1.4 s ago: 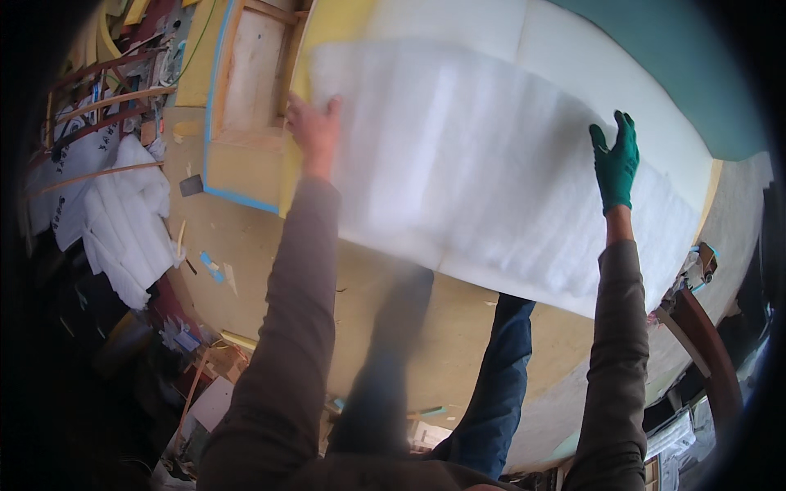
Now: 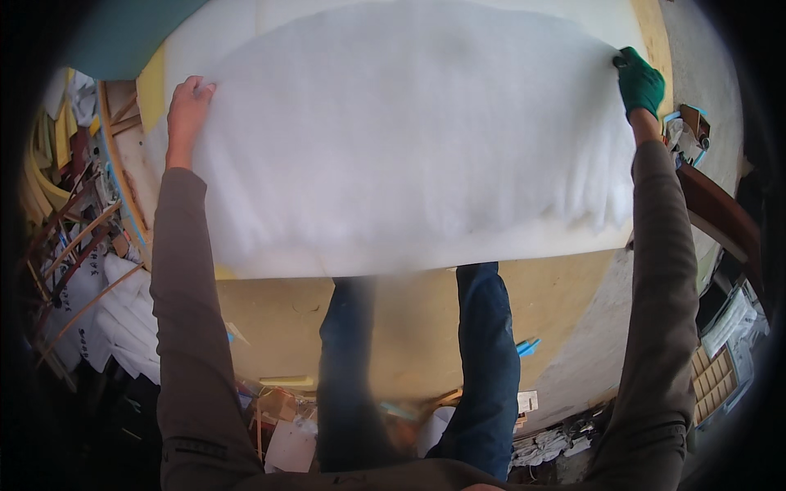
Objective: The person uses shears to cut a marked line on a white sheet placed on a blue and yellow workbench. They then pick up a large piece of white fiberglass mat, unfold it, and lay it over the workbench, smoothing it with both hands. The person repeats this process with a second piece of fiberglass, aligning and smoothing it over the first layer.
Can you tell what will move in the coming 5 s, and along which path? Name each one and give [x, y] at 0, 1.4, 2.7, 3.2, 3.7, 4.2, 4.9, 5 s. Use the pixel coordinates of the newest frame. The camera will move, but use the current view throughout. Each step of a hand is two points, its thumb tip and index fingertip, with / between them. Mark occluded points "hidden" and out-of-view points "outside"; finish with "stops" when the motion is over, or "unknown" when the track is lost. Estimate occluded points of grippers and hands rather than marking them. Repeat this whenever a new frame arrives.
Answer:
white fiber batting sheet: [418, 123] [470, 116] [489, 121] [456, 123] [448, 118] [430, 118] [438, 115] [434, 112]
left hand: [199, 81]/[192, 78] [540, 135]/[539, 91] [525, 142]/[532, 122] [505, 147]/[507, 120] [523, 145]/[536, 121] [529, 144]/[540, 122] [532, 128]/[528, 119] [534, 119]/[527, 110]
right hand: [618, 58]/[620, 50] [582, 108]/[595, 86] [604, 168]/[609, 154] [602, 191]/[617, 170] [631, 138]/[654, 130] [559, 98]/[578, 78] [555, 97]/[576, 76] [549, 99]/[579, 77]

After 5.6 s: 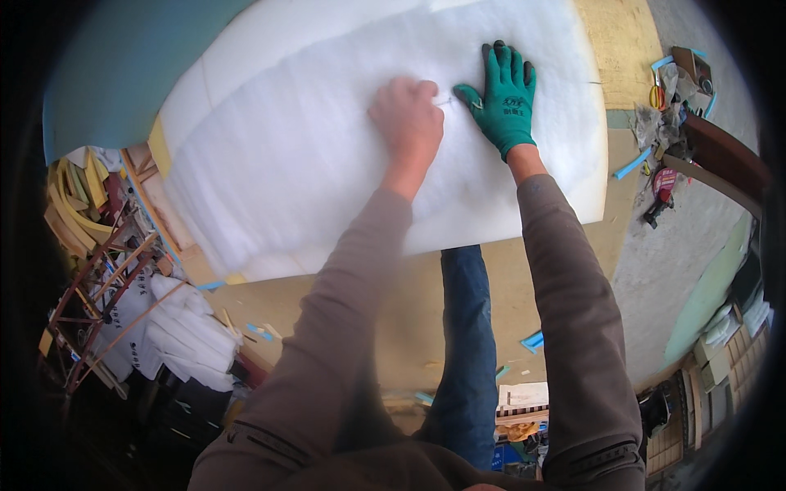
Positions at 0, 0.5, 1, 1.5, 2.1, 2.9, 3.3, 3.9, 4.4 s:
white fiber batting sheet: [348, 133] [347, 132] [351, 133] [350, 133] [350, 144] [334, 149] [345, 143] [334, 158] [323, 150]
left hand: [429, 104]/[433, 99] [426, 111]/[436, 111] [451, 116]/[460, 102] [443, 115]/[449, 108] [460, 119]/[451, 117] [423, 132]/[435, 111] [406, 156]/[402, 122] [323, 158]/[296, 126] [304, 169]/[274, 142]
right hand: [459, 85]/[489, 45] [460, 85]/[487, 46] [464, 84]/[486, 46] [468, 83]/[485, 46] [472, 83]/[491, 47] [474, 81]/[496, 45] [497, 78]/[514, 42] [347, 112]/[350, 77] [352, 111]/[352, 78]

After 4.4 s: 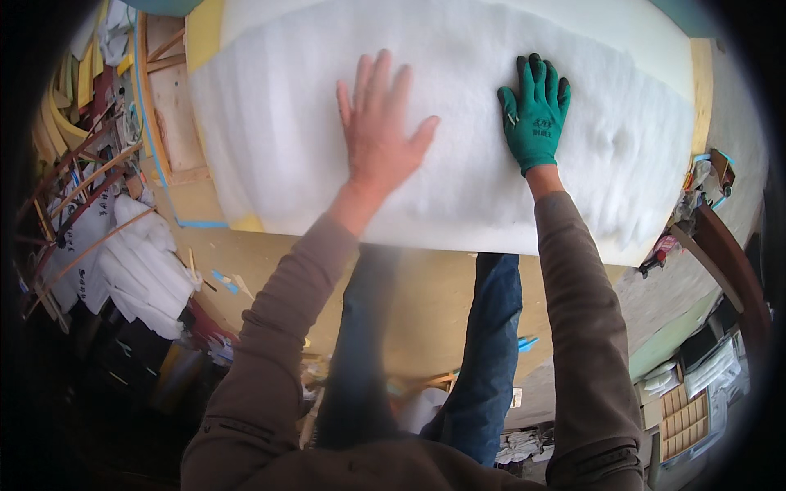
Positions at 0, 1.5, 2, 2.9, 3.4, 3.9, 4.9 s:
left hand: [437, 123]/[417, 75] [449, 102]/[444, 87] [432, 103]/[438, 99] [446, 119]/[458, 111] [449, 129]/[447, 111] [460, 127]/[456, 113] [432, 193]/[442, 171]
right hand: [504, 88]/[523, 59] [480, 91]/[510, 54] [467, 88]/[489, 58] [467, 89]/[486, 58] [469, 89]/[488, 59] [477, 90]/[494, 60] [491, 88]/[511, 59]

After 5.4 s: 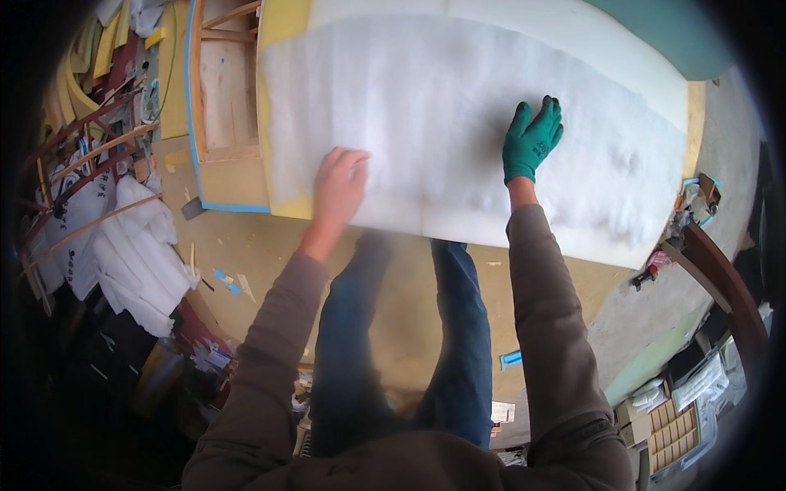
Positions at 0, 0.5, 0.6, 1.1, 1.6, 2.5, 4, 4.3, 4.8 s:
left hand: [364, 162]/[365, 156] [326, 122]/[321, 110] [291, 114]/[279, 105] [280, 70]/[274, 70] [326, 87]/[324, 66] [373, 114]/[370, 92] [349, 113]/[349, 109] [352, 105]/[344, 91] [358, 101]/[351, 95]
right hand: [521, 107]/[544, 96] [556, 118]/[580, 113] [586, 131]/[604, 133] [400, 90]/[425, 65] [400, 94]/[424, 67] [393, 95]/[425, 66] [395, 94]/[420, 67] stops

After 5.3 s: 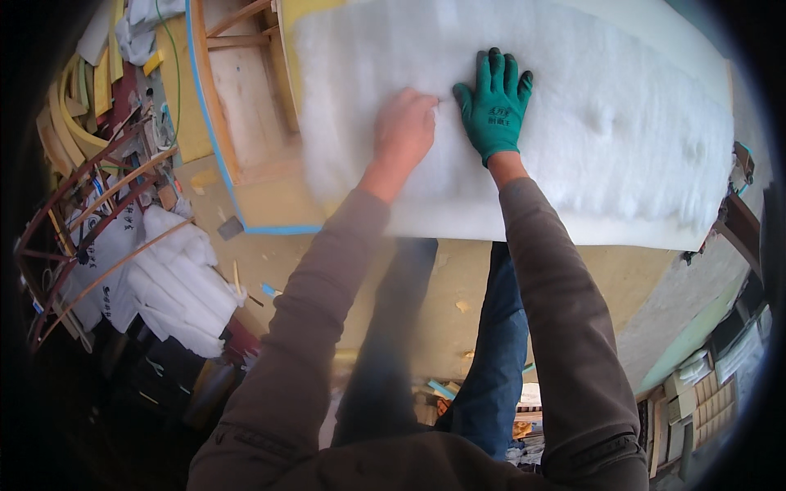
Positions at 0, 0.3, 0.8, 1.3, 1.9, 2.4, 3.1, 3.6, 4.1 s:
white fiber batting sheet: [553, 110] [560, 118] [556, 120] [569, 121] stops
left hand: [426, 115]/[435, 103] [429, 127]/[437, 103] [423, 129]/[415, 129] [411, 122]/[414, 112] [577, 108]/[575, 101] [570, 109]/[571, 101] [573, 108]/[568, 101] [575, 108]/[571, 106] [552, 108]/[553, 104]
right hand: [460, 85]/[483, 53] [452, 89]/[476, 56] [444, 90]/[468, 57] [471, 97]/[495, 60] [581, 120]/[589, 114] [586, 120]/[593, 118] [614, 124]/[618, 114] [593, 105]/[620, 83] [598, 105]/[617, 84]

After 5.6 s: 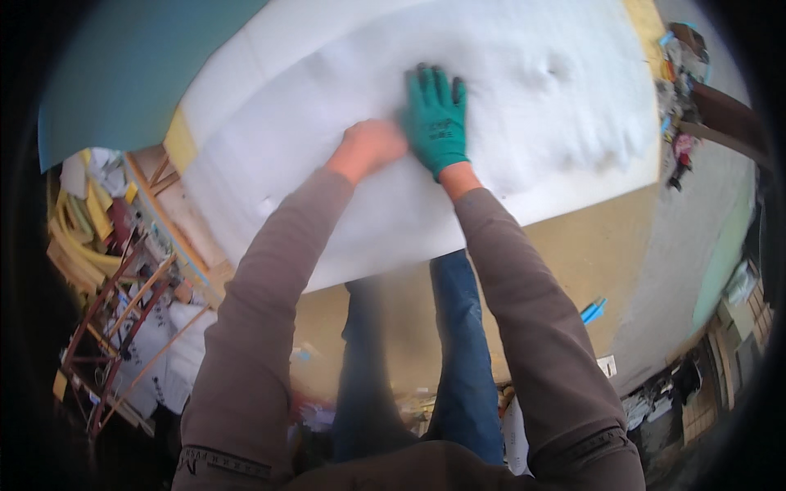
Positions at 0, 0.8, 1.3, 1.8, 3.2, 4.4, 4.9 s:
white fiber batting sheet: [393, 141] [397, 134] [399, 127] [381, 138] [260, 208] [291, 233] [291, 233]
left hand: [393, 146]/[388, 150] [478, 114]/[487, 105] [518, 85]/[531, 70] [530, 110]/[534, 81] [278, 245]/[271, 244] [324, 378]/[323, 375] [354, 408]/[357, 405]
right hand: [402, 110]/[410, 74] [543, 83]/[579, 62] [546, 76]/[561, 55] [559, 69]/[567, 49] [381, 304]/[390, 279] [374, 361]/[374, 352] [284, 372]/[290, 369]

